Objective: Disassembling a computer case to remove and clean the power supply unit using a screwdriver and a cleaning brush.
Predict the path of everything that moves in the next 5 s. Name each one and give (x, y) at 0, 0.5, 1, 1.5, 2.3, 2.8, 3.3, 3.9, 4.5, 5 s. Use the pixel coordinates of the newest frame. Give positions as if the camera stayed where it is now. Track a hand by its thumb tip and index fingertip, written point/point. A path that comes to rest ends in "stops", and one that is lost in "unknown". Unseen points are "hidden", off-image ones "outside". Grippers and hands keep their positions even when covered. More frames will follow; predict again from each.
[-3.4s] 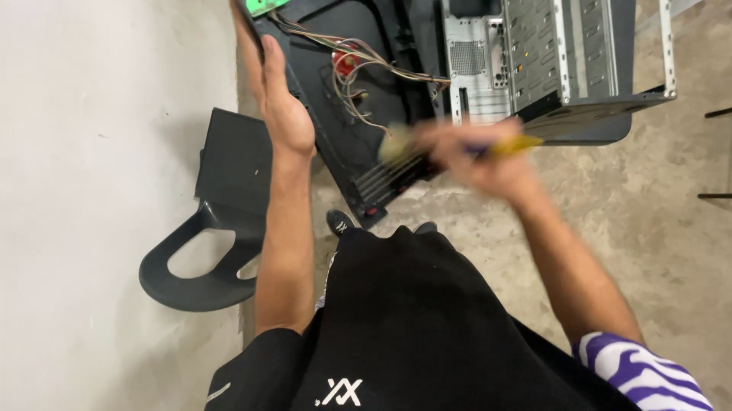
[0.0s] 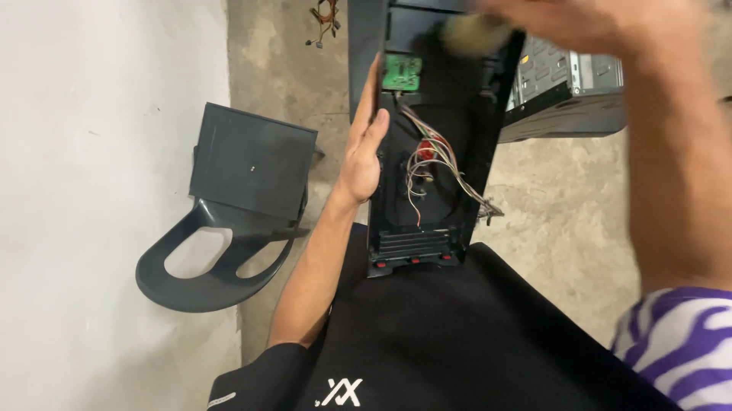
black front case panel with wires: (435, 126) (426, 124) (452, 122) (427, 115) (411, 82) (561, 67) outside outside (441, 161) (464, 161)
blue and yellow cleaning brush: hidden (508, 144) (581, 47) (422, 200) (576, 246) outside outside outside hidden hidden
open metal computer case: (566, 91) (566, 91) (566, 91) (566, 91) (566, 91) (566, 91) (566, 91) outside outside outside
left hand: (383, 110)/(377, 63) (378, 105)/(369, 61) (399, 100)/(393, 56) (373, 95)/(365, 57) (334, 59)/(316, 30) (490, 61)/(481, 5) outside (639, 10)/outside (468, 187)/(468, 150) (444, 192)/(453, 187)

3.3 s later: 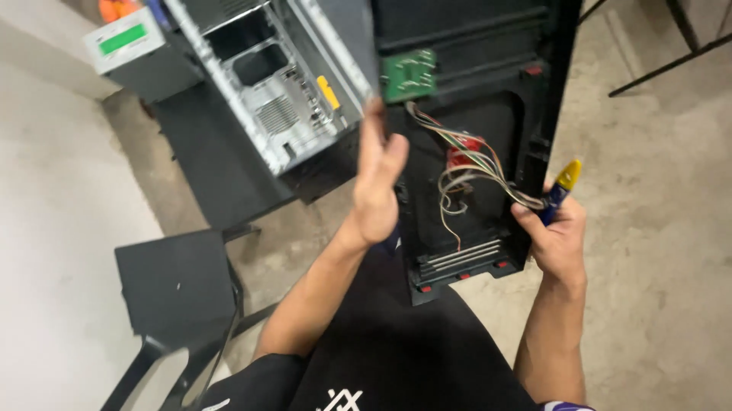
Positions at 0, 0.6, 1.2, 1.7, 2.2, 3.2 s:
black front case panel with wires: (469, 120) (254, 19) (214, 277) (298, 229) (299, 223) (293, 228)
blue and yellow cleaning brush: (554, 203) outside hidden hidden hidden outside
open metal computer case: (280, 86) (266, 70) (253, 57) (251, 42) (249, 26) (249, 26)
left hand: (404, 132)/(376, 84) (256, 102)/(223, 76) (242, 292)/(253, 244) (292, 266)/(299, 257) (302, 257)/(295, 253) (296, 265)/(295, 257)
right hand: (523, 204)/(529, 184) outside outside unknown

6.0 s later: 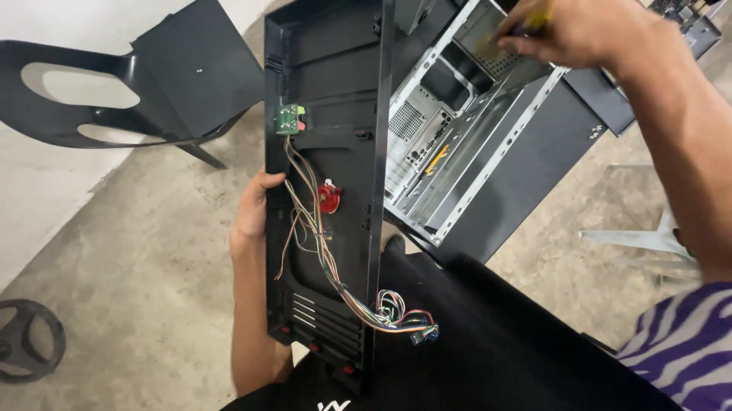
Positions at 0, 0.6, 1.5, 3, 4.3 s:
black front case panel with wires: (326, 177) (316, 159) (328, 152) (312, 214) (476, 284)
blue and yellow cleaning brush: (520, 27) (605, 103) (545, 117) (548, 279) (558, 303)
open metal computer case: (469, 126) (469, 126) (474, 122) (488, 323) (587, 218)
left hand: (282, 175)/(293, 157) (276, 160)/(279, 152) (293, 140)/(307, 141) (270, 197)/(293, 179) (468, 244)/(486, 231)
right hand: (500, 46)/(498, 30) (584, 91)/(589, 95) (514, 100)/(519, 100) (525, 258)/(517, 280) (553, 278)/(555, 283)

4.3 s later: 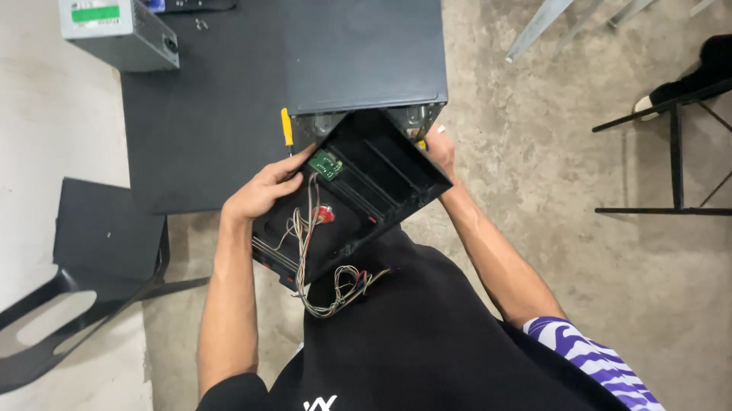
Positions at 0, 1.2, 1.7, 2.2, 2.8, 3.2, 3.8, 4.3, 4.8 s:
black front case panel with wires: (349, 194) (291, 85) (349, 58) (400, 35) (400, 35) (400, 35) (400, 35) (400, 35) hidden
blue and yellow cleaning brush: (423, 145) (427, 155) (429, 163) (430, 212) (278, 237) (247, 110) (264, 43) stops
open metal computer case: (366, 63) (396, 64) (394, 93) stops
yellow-handled screwdriver: (287, 135) (287, 135) (287, 135) (287, 135) (287, 135) (277, 133) (288, 134) (168, 24) (170, 83)
grey power supply unit: (118, 32) (118, 32) (118, 32) (118, 32) (118, 32) (118, 32) (118, 32) (114, 23) (93, 70)
left hand: (303, 174)/(315, 150) (165, 6)/(176, 11) unknown
right hand: (395, 132)/(406, 133) (408, 153)/(413, 136) (412, 162)/(420, 149) (416, 190)/(416, 192) (249, 241)/(258, 243) (256, 126)/(269, 118) (272, 137)/(278, 130) (135, 15)/(158, 11) (137, 99)/(140, 66)

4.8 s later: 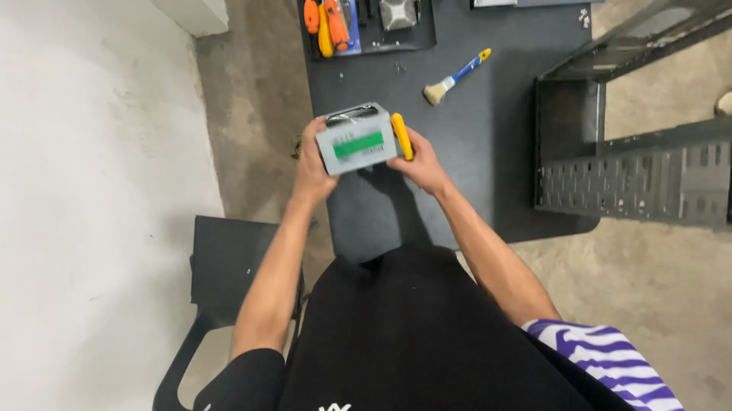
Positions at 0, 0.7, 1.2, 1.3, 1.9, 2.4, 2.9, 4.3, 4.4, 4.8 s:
yellow-handled screwdriver: (403, 139) (450, 220) (457, 184) (454, 185) (410, 177) (405, 174) (404, 183) (403, 185) (402, 184) (395, 180)
grey power supply unit: (357, 139) (398, 215) (424, 219) (423, 222) stops
left hand: (339, 163)/(324, 124) (401, 292)/(387, 243) (387, 279)/(387, 267) (395, 278)/(393, 268) (383, 209)/(393, 189) (393, 196)/(396, 195) (394, 196)/(393, 196) (400, 201)/(399, 182) (393, 203)/(394, 186) (396, 199)/(396, 190)
right hand: (385, 161)/(389, 128) (423, 225)/(437, 210) (444, 203)/(441, 184) (444, 203)/(440, 184) (398, 196)/(403, 191) (391, 190)/(397, 190) (398, 180)/(419, 177) (394, 181)/(410, 180) (397, 193)/(401, 187) (390, 192)/(395, 182)

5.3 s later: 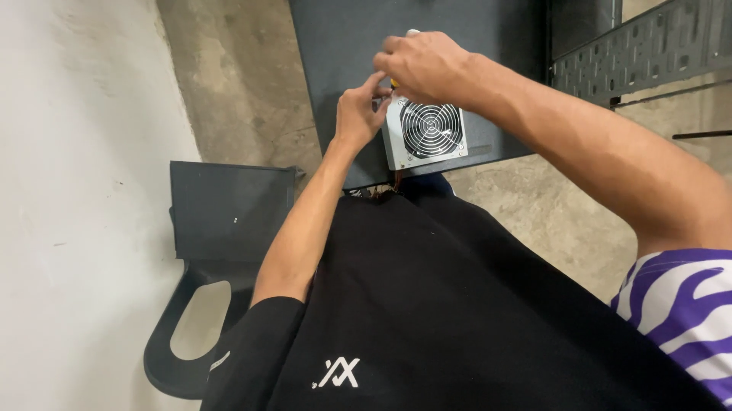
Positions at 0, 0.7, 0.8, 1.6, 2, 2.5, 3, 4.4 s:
yellow-handled screwdriver: (395, 83) (395, 86) hidden hidden hidden hidden hidden (442, 73)
left hand: (387, 103)/(390, 69) (388, 101)/(388, 80) (388, 101)/(390, 75) (389, 100)/(388, 88) (391, 98)/(388, 80) (393, 96)/(390, 82) (398, 93)/(394, 80) (393, 77)/(390, 65)
right hand: (398, 75)/(394, 74) (390, 82)/(387, 70) (386, 85)/(391, 67) (400, 80)/(383, 75) (404, 76)/(395, 71) (407, 78)/(395, 73) (408, 76)/(407, 72) (454, 60)/(453, 64)

